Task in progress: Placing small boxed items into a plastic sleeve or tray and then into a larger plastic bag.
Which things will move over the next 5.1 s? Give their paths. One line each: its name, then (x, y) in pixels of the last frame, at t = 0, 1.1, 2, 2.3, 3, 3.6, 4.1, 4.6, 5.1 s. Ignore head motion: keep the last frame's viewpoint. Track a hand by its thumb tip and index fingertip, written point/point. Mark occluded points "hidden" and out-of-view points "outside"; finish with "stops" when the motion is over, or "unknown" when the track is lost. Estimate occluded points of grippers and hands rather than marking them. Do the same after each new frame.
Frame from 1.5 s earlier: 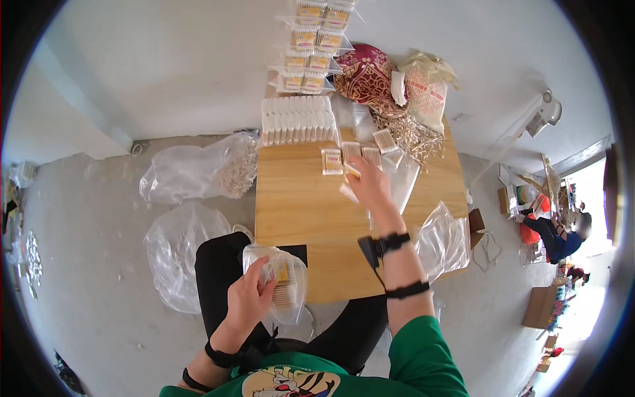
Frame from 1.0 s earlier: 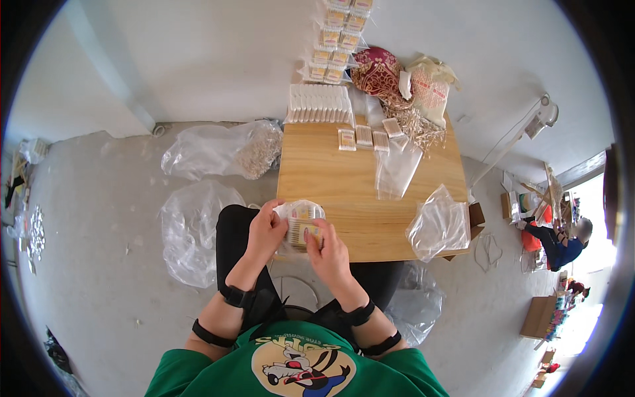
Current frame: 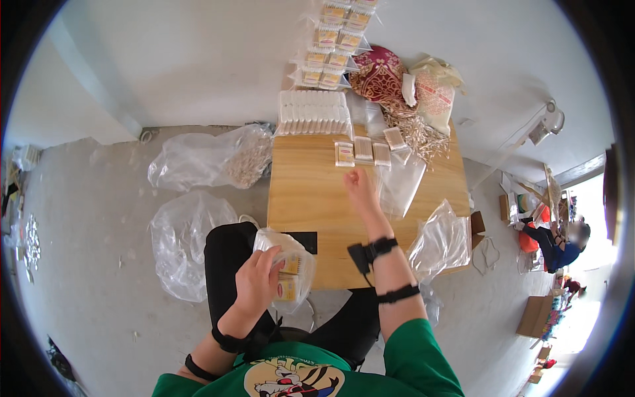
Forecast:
clear plastic bag of cotton swab packs: (287, 270) (290, 264) (291, 260) (290, 259) (350, 260) (338, 252) (318, 247) stops
small cotton swab pack: (344, 154) (293, 256) hidden hidden hidden hidden hidden hidden hidden
left hand: (277, 264)/(276, 250) (275, 248)/(271, 231) (294, 266)/(301, 254) (285, 266)/(288, 256) (313, 250)/(321, 248) (319, 243)/(317, 241) (298, 230)/(294, 245) (291, 232)/(294, 236) (294, 230)/(293, 236)
right hand: (340, 176)/(348, 174) (305, 247)/(313, 239) (311, 241)/(313, 242) (308, 245)/(310, 253) (330, 221)/(330, 230) (380, 256)/(387, 248) (354, 245)/(364, 227) (357, 240)/(363, 224) (350, 251)/(366, 237)

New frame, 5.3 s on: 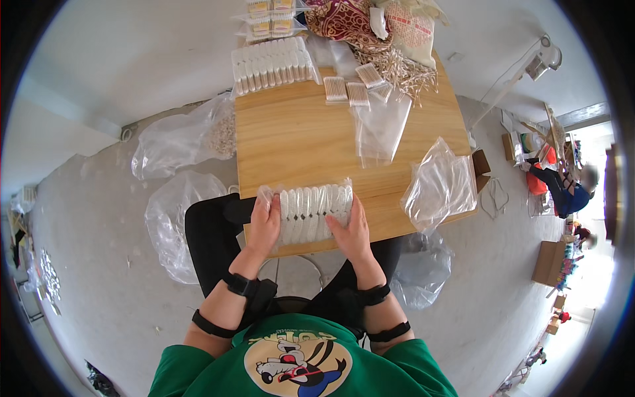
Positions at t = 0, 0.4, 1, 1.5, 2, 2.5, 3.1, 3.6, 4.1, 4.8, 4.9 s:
clear plastic bag of cotton swab packs: (312, 213) (313, 211) (310, 210) (306, 212) (308, 212) (320, 209) (322, 211) (316, 199) (320, 204) (314, 212) (310, 213)
left hand: (276, 197)/(277, 196) (278, 201)/(277, 195) (274, 203)/(274, 197) (275, 203)/(275, 199) (275, 196)/(280, 194) (278, 194)/(288, 193) (287, 195)/(293, 191) (285, 183)/(283, 184) (329, 209)/(323, 191) (303, 197)/(309, 180) (305, 195)/(311, 180)
right hand: (331, 216)/(350, 192) (333, 219)/(345, 190) (337, 185)/(339, 180) (328, 183)/(338, 170) (302, 208)/(312, 178) (297, 211)/(303, 182) (317, 209)/(326, 179) (350, 198)/(341, 185) (338, 210)/(346, 200) (322, 219)/(322, 186) (328, 218)/(315, 193)

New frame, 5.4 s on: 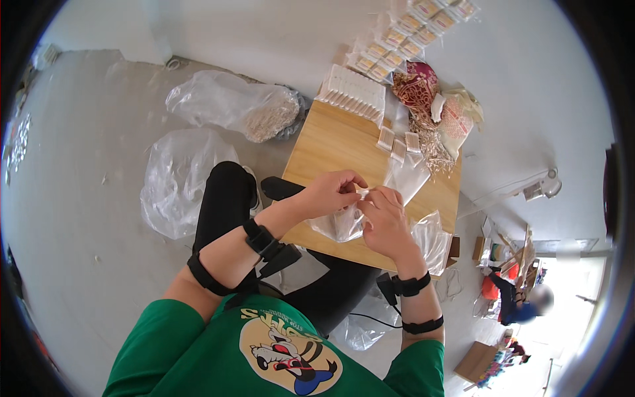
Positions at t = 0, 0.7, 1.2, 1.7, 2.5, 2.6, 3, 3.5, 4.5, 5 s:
clear plastic bag of cotton swab packs: (342, 217) (342, 217) (338, 213) (343, 207) (318, 209) (318, 208) (319, 210) (319, 204) (297, 207) (299, 207)
left hand: (357, 197)/(363, 189) (332, 181)/(337, 187) (331, 180)/(341, 196) (322, 172)/(320, 183) (308, 185)/(293, 172) (307, 185)/(292, 172) (309, 182)/(298, 169) (329, 197)/(326, 170) (334, 211)/(330, 182) (310, 216)/(310, 187)
right hand: (368, 218)/(362, 209) (372, 218)/(368, 212) (366, 205)/(365, 200) (383, 196)/(382, 199) (349, 204)/(347, 209) (348, 205)/(346, 209) (342, 211)/(344, 210) (339, 206)/(341, 205) (325, 208)/(330, 207) (327, 203)/(330, 209)

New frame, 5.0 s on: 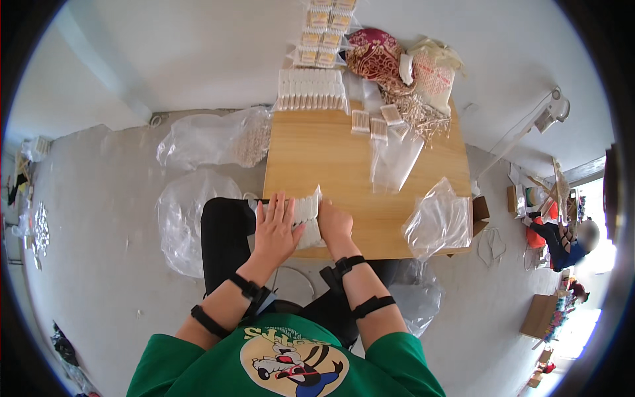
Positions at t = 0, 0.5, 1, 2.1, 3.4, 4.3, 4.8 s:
clear plastic bag of cotton swab packs: (293, 221) (291, 221) (296, 222) (314, 221) (319, 216) (322, 223) (308, 223)
small cotton swab pack: (360, 122) (360, 122) (360, 122) (360, 122) (345, 145) (401, 236) (313, 231)
left hand: (302, 228)/(292, 200) (311, 222)/(300, 196) (295, 215)/(285, 189) (297, 211)/(288, 195) (294, 236)/(291, 227) (303, 219)/(300, 210) (284, 199)/(280, 197)
right hand: (322, 208)/(328, 213) (323, 204)/(329, 210) (324, 205)/(330, 210) (339, 226)/(346, 214) (334, 164)/(339, 151) (412, 240)/(418, 215) (329, 233)/(334, 220)

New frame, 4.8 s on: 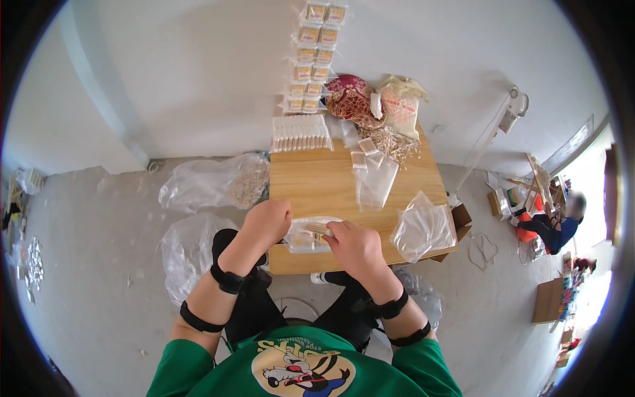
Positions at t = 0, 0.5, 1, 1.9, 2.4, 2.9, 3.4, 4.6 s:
small cotton swab pack: (317, 231) (343, 231) (305, 234) hidden hidden hidden hidden hidden
small cotton swab pack: (359, 160) (359, 160) (359, 160) (359, 160) (359, 160) (350, 174) (336, 245) (340, 229)
left hand: (289, 217)/(285, 216) (297, 228)/(291, 224) (291, 221)/(285, 216) (289, 236)/(286, 219) (293, 235)/(289, 210) (294, 234)/(292, 207) (303, 217)/(298, 199) (323, 246)/(316, 238)
right hand: (329, 238)/(331, 226) (351, 235)/(356, 227) (318, 230)/(323, 228) (295, 249)/(293, 239) (357, 167)/(365, 166) (351, 183)/(357, 180) (344, 239)/(334, 227) (344, 221)/(342, 221)

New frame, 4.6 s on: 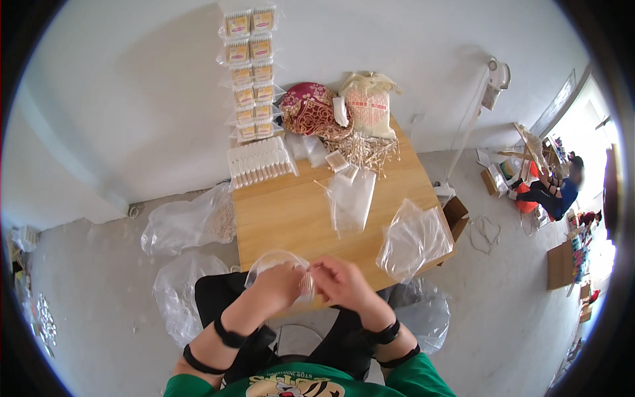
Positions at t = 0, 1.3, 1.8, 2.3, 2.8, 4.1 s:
clear plastic bag of cotton swab packs: (278, 272) (287, 284) (275, 286) (285, 286) (284, 286) (288, 273)
small cotton swab pack: (308, 284) (315, 256) (268, 283) hidden hidden hidden
small cotton swab pack: (336, 161) (336, 161) (336, 161) (336, 161) (352, 175) (352, 292)
left hand: (299, 292)/(291, 283) (264, 307)/(268, 299) (264, 303)/(266, 301) (276, 299)/(275, 296) (279, 302)/(279, 293) (295, 277)/(294, 267)
right hand: (314, 268)/(314, 267) (338, 251)/(343, 235) (279, 275)/(275, 265) (293, 266)/(286, 259) (348, 179)/(365, 174) (356, 293)/(356, 278)

